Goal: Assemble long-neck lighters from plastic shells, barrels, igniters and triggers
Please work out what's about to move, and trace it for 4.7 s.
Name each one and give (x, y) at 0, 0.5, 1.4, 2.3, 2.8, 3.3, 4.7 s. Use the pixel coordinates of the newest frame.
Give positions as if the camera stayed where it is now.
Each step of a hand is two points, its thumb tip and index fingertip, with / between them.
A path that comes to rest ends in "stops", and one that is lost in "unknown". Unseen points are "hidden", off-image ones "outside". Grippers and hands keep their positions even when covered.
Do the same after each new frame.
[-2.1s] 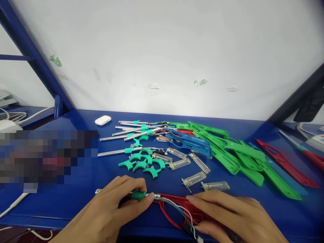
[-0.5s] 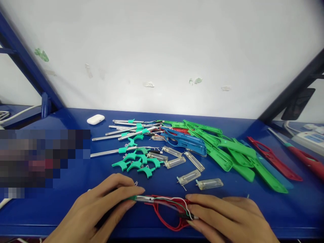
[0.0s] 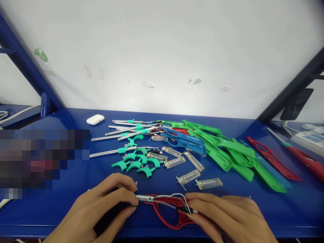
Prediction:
red lighter shell half: (180, 206) (183, 207) (185, 211) (185, 213) (184, 213) (184, 214) (187, 217)
metal barrel with teal collar and wired igniter: (138, 198) (139, 197) (123, 197) (121, 198) (120, 198) (122, 197) (119, 197)
left hand: (131, 200)/(133, 204) (151, 200)/(170, 195) (170, 199)/(180, 203) (177, 199)/(175, 214) (179, 199)/(174, 210) (168, 196)/(175, 209) (185, 203)/(181, 206)

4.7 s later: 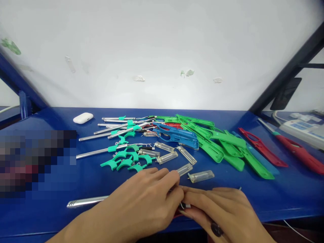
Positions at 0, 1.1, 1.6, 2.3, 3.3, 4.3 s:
red lighter shell half: (177, 213) (175, 212) (175, 211) (173, 203) (177, 205) (177, 205)
metal barrel with teal collar and wired igniter: (106, 199) (104, 200) (103, 200) (116, 198) (98, 200) (102, 197)
teal plastic trigger: (137, 167) (137, 167) (137, 167) (137, 167) (167, 205) (171, 202)
dark-handled screwdriver: (217, 229) (217, 228) (217, 229) (216, 230) (217, 231) (221, 237)
left hand: (177, 198)/(173, 201) (156, 200)/(171, 204) (152, 199)/(172, 201) (128, 166)/(130, 166) (131, 200)/(160, 198) (151, 191)/(167, 196)

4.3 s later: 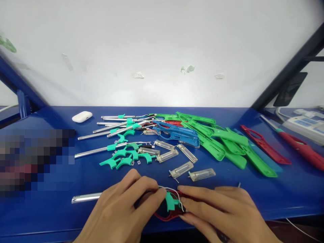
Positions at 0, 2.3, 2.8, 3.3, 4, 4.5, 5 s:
metal barrel with teal collar and wired igniter: (100, 196) (120, 192) (119, 194) (119, 196) (118, 199) stops
clear fuel tank: (182, 169) (182, 169) (182, 169) (182, 169) (182, 169) (180, 171) (174, 168)
dark-handled screwdriver: (223, 237) (228, 227) (233, 230) (224, 221) (242, 198) (238, 147) (246, 157)
right hand: (188, 215)/(177, 203) (197, 213)/(184, 205) (209, 194)/(190, 193) (189, 206)/(181, 189) (215, 179)/(204, 175) (203, 165)/(183, 166) (188, 165)/(174, 164)

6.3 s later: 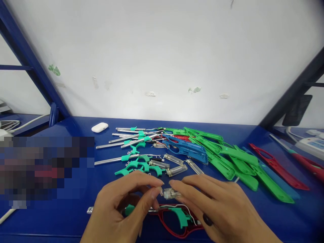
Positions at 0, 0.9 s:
clear fuel tank: (173, 194) (170, 206)
small metal clip: (161, 192) (162, 208)
dark-handled screwdriver: (208, 219) (233, 182)
left hand: (160, 187)/(162, 189) (165, 196)/(138, 214)
right hand: (194, 191)/(170, 187) (191, 199)/(167, 192)

